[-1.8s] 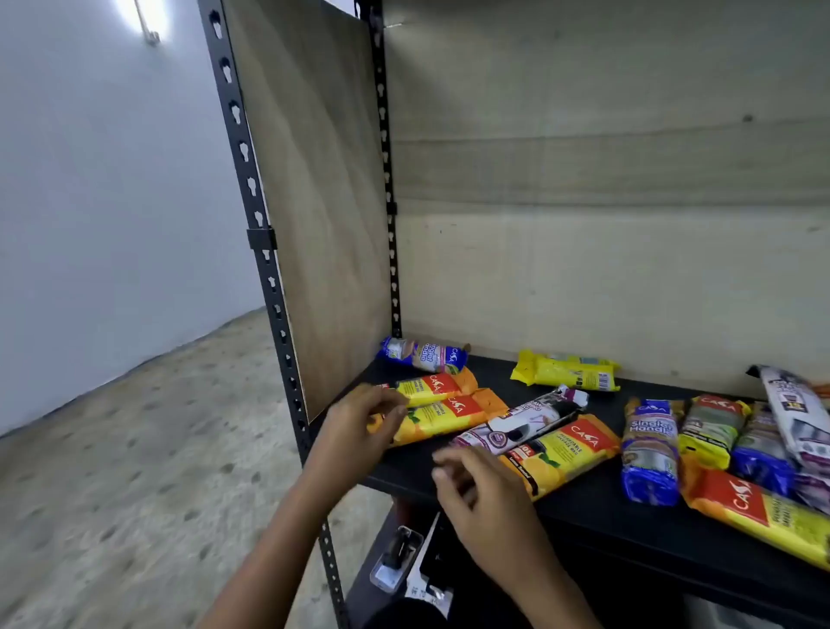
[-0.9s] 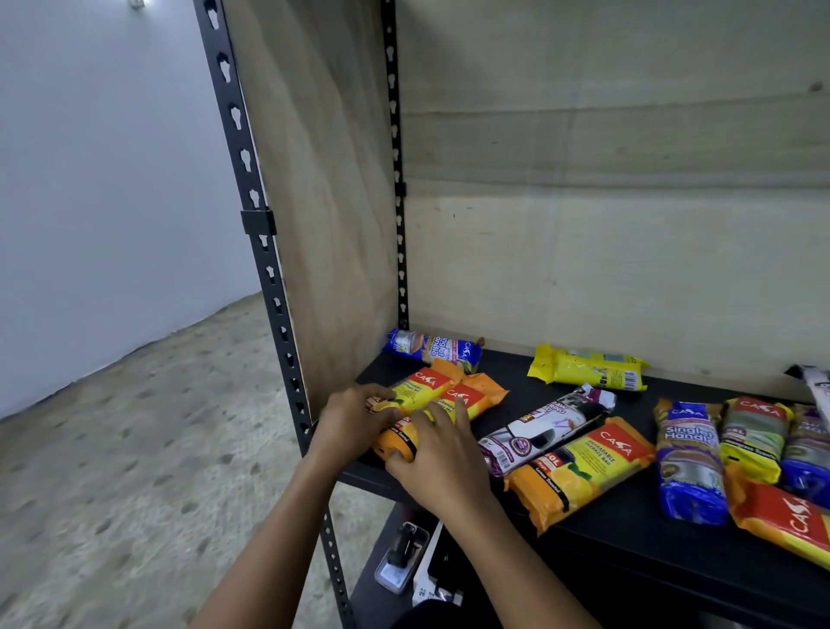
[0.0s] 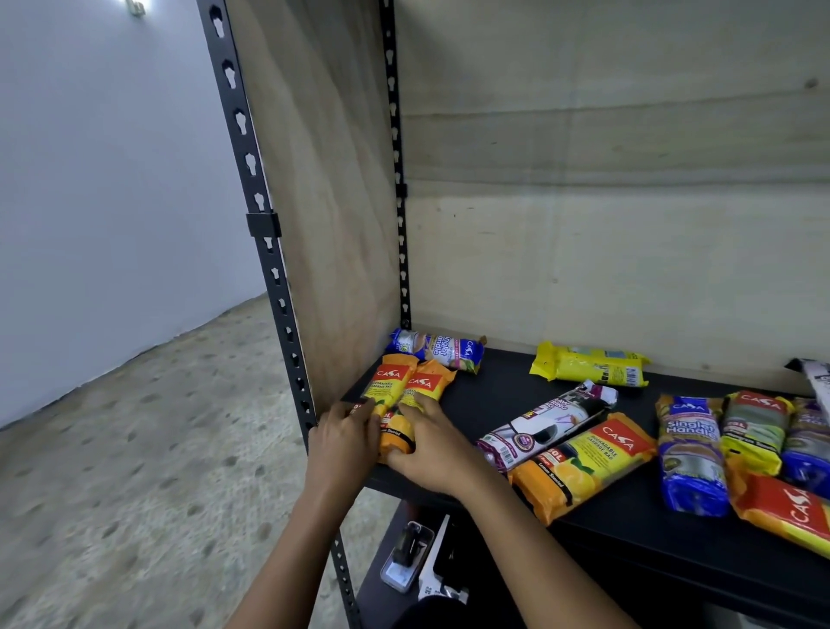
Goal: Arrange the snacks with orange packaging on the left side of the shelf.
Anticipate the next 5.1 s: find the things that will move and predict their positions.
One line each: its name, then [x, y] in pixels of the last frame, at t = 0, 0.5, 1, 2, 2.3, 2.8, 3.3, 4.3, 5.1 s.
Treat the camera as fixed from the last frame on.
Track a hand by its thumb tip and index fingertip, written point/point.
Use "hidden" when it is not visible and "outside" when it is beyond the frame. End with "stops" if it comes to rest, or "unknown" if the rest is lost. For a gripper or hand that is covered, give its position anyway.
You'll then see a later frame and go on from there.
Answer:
orange Casa packet: [584, 464] [584, 464] [611, 458] [603, 455] [545, 410] [438, 402] [440, 404] [444, 415] [411, 400]
orange Casa packet: [796, 514] [796, 514] [796, 514] outside [726, 454] [490, 431] [472, 427] [478, 433] [435, 434]
left hand: [375, 417]/[371, 408] [522, 449]/[519, 423] [615, 486]/[604, 445] [594, 474]/[596, 445] [537, 429]/[535, 404] [444, 419]/[431, 402] [449, 417]/[437, 405] [443, 424]/[444, 406] [356, 392]/[366, 389]
right hand: [387, 446]/[401, 398] [523, 413]/[517, 393] [720, 477]/[708, 458] outside [720, 459]/[729, 415] [481, 397]/[495, 393] [458, 394]/[482, 400] [463, 435]/[480, 406] [395, 402]/[418, 377]

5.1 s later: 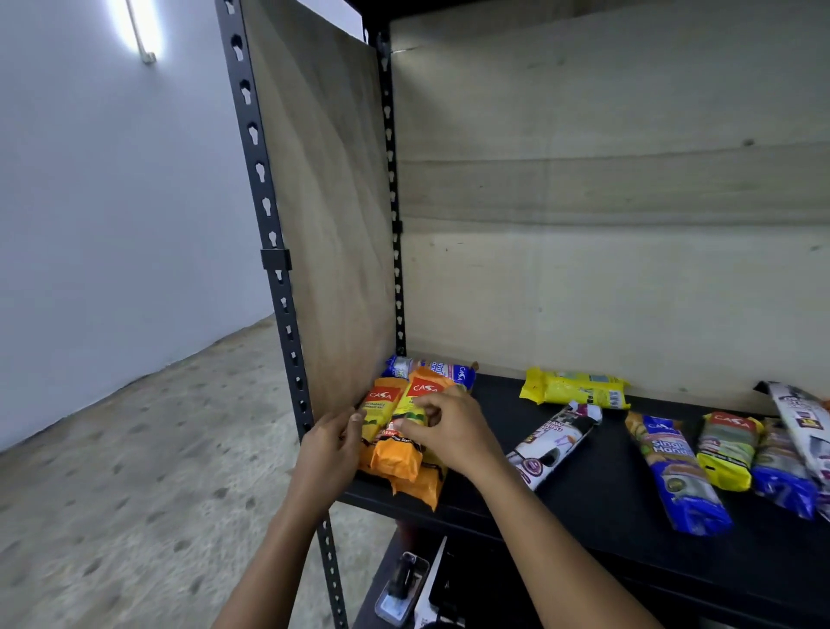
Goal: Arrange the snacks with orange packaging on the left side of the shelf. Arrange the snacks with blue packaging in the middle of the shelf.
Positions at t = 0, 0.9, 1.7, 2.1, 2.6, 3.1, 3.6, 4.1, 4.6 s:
orange Casa packet: [409, 421] [377, 423] [386, 412] [387, 412] stops
blue Casa packet: [432, 371] [432, 371] [424, 369] [428, 367] [505, 365] [682, 418] [772, 520] [779, 545] [822, 550]
left hand: [357, 414]/[365, 411] [360, 421]/[363, 409] [396, 420]/[390, 402] [394, 422]/[388, 405] [464, 408]/[462, 397] [648, 496]/[645, 476] [668, 523]/[661, 493] [655, 508]/[659, 492] [819, 508]/[803, 492]
right hand: [394, 422]/[415, 399] [399, 390]/[396, 384] [423, 379]/[430, 363] [431, 377]/[437, 364] [516, 378]/[520, 353] [721, 435]/[704, 402] outside/[823, 505] outside/[795, 508] outside

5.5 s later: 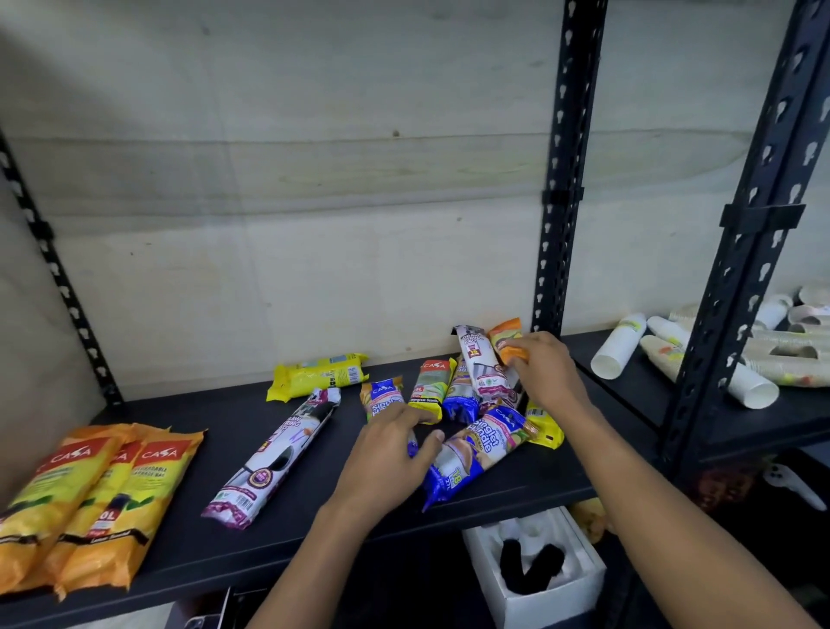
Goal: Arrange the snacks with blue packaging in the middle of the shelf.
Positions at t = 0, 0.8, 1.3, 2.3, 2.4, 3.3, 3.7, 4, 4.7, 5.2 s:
orange Casa packet: [510, 342] [347, 382] [176, 449] [106, 489] [103, 484] [102, 499] stops
white and purple packet: [274, 457] [274, 457] [274, 457] [274, 457] [274, 457] [295, 435] [296, 435] [294, 434] [208, 465] [221, 474]
white and purple packet: [482, 366] [482, 366] [482, 366] [482, 366] [482, 366] [471, 359] [473, 356] [475, 355] [284, 432] [261, 473]
left hand: [440, 430]/[437, 415] [261, 451]/[260, 439] [70, 511]/[63, 505] [16, 532]/[54, 513] [30, 520]/[49, 505] [291, 454]/[288, 437] [289, 456]/[287, 435] [293, 459]/[287, 436] [210, 475]/[196, 485] [232, 471]/[213, 467]
right hand: [515, 356]/[511, 340] [338, 412]/[343, 392] [143, 498]/[168, 474] [56, 536]/[77, 483] [96, 502]/[100, 462] [466, 382]/[467, 368] [478, 384]/[487, 357] [469, 379]/[484, 357] [280, 475]/[299, 431] [237, 524]/[267, 475]

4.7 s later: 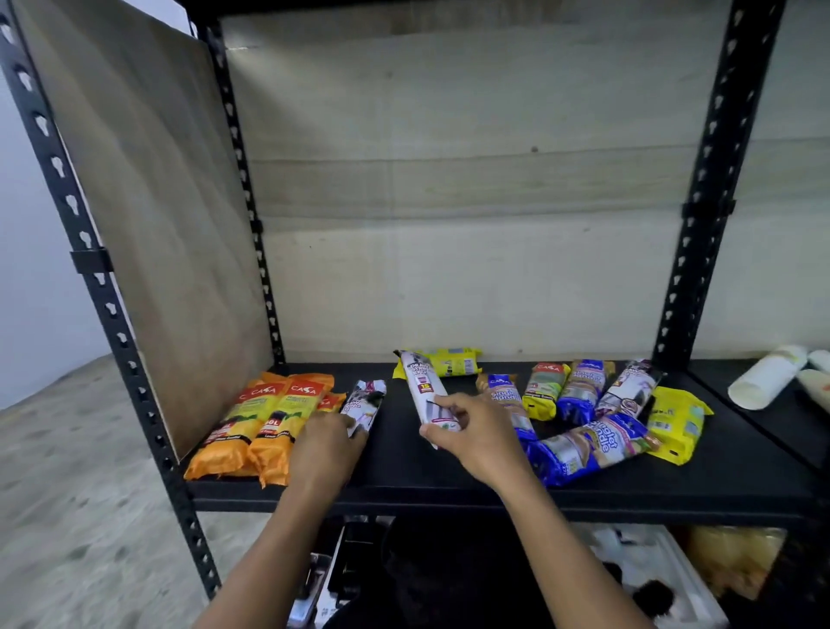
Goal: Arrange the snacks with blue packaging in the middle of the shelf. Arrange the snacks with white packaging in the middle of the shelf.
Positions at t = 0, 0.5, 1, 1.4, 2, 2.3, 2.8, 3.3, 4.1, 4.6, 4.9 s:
white and purple packet: [358, 415] [365, 423] [364, 417] [363, 412] [387, 401] stops
white and purple packet: [429, 393] [407, 423] [398, 426] [395, 424] [405, 427] stops
white and purple packet: [628, 392] [628, 392] [628, 392] [628, 392] [628, 392] [628, 392] [635, 378] [637, 378] [587, 361] [458, 390] [405, 407]
left hand: [361, 422]/[348, 429] [378, 422]/[360, 418] [380, 425]/[362, 418] [374, 426]/[360, 420] [423, 409]/[417, 403] [491, 411]/[487, 401] [551, 418]/[540, 407] [548, 424]/[535, 413] [519, 406]/[512, 388] [403, 407]/[403, 403] [379, 398]/[386, 400]
right hand: [420, 429]/[434, 399] [382, 462]/[404, 431] [374, 471]/[391, 433] [370, 472]/[385, 433] [447, 416]/[445, 400] [521, 398]/[516, 387] [601, 406]/[614, 389] [593, 408]/[606, 391] [576, 378]/[578, 363] [451, 424]/[449, 400] [403, 433]/[400, 409]

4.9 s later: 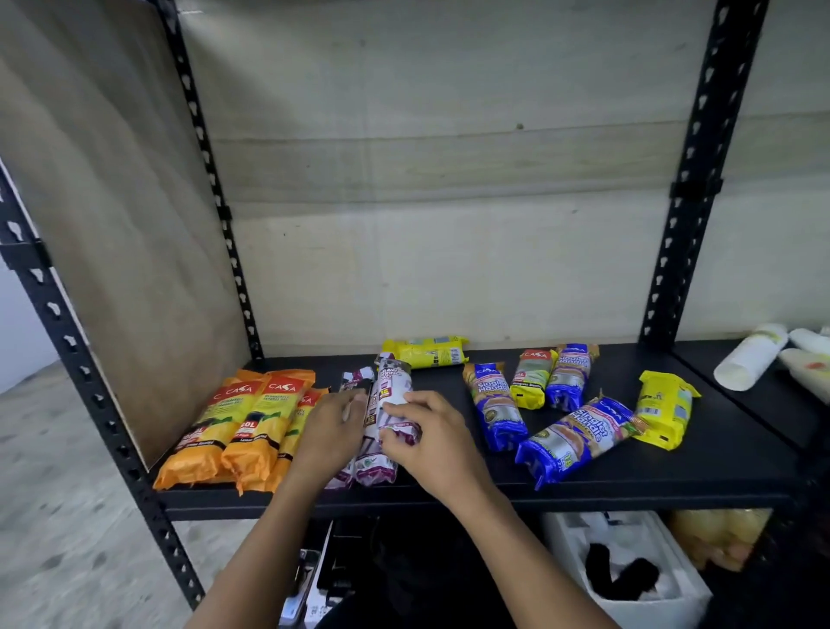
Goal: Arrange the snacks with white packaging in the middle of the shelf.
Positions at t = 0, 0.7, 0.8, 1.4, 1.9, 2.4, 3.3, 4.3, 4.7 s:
blue Casa packet: [578, 437] [578, 437] [578, 437] [578, 437] [573, 438] [577, 434] [472, 419] [479, 421] [479, 421]
blue Casa packet: [495, 405] [495, 405] [495, 405] [495, 405] [503, 397] [484, 403] [431, 416] [430, 398] [429, 401]
white and purple packet: [390, 403] [366, 412] [365, 412] [357, 417] stops
left hand: [362, 395]/[370, 395] [349, 400]/[355, 382] [353, 399]/[356, 380] [422, 382]/[431, 378] [531, 437]/[523, 404] [494, 432]/[501, 405] [442, 447]/[451, 416] [487, 420]/[483, 404] [493, 427]/[487, 409]
right hand: [389, 431]/[385, 405] [340, 451]/[361, 406] [346, 453]/[363, 408] [491, 398]/[489, 381] [551, 421]/[572, 421] [555, 430]/[573, 405] [471, 412]/[472, 396] [553, 389]/[567, 353] [549, 404]/[554, 375]

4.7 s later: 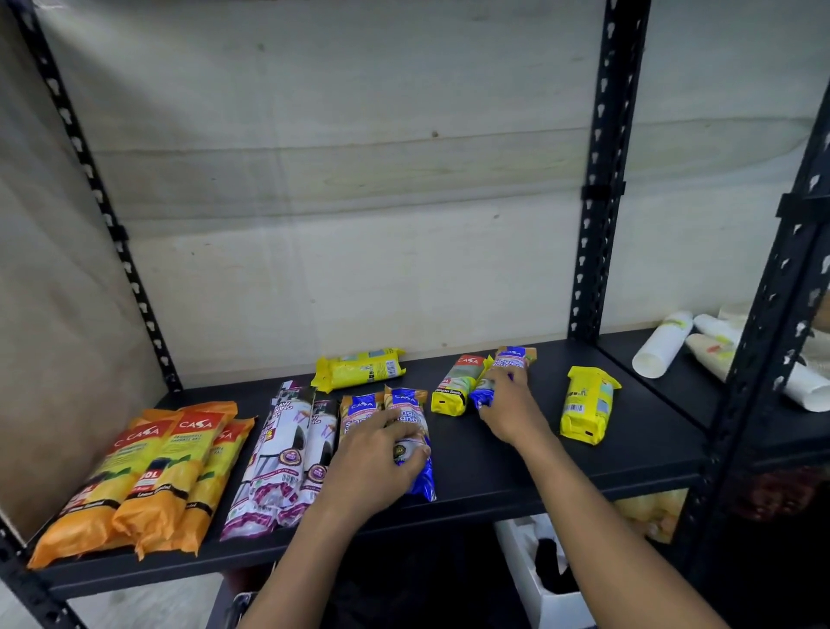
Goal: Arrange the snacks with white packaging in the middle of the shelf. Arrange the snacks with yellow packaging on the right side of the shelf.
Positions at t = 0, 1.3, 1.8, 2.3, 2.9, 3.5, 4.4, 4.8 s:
blue Casa packet: [362, 420] [360, 424] [359, 422] [364, 447] stops
blue Casa packet: [502, 374] [447, 454] [441, 441] [442, 444] [459, 437] stops
yellow packet: [358, 370] [358, 370] [358, 370] [358, 370] [366, 364] [361, 358] [507, 421] [500, 434]
yellow Casa packet with red label: [458, 384] [458, 384] [458, 384] [458, 384] [478, 357] [452, 369] [549, 426] [539, 430]
left hand: [423, 444]/[419, 425] [419, 448]/[413, 424] [418, 448]/[412, 423] [403, 415]/[404, 399] [372, 371]/[365, 349] [353, 365]/[362, 339] [488, 425]/[501, 402] [477, 435]/[524, 396]
right hand: [483, 410]/[487, 380] [461, 492]/[444, 452] [456, 478]/[440, 433] [462, 454]/[444, 419] [426, 364]/[444, 352] [442, 359]/[449, 368] [543, 424]/[534, 399] [527, 436]/[527, 413]

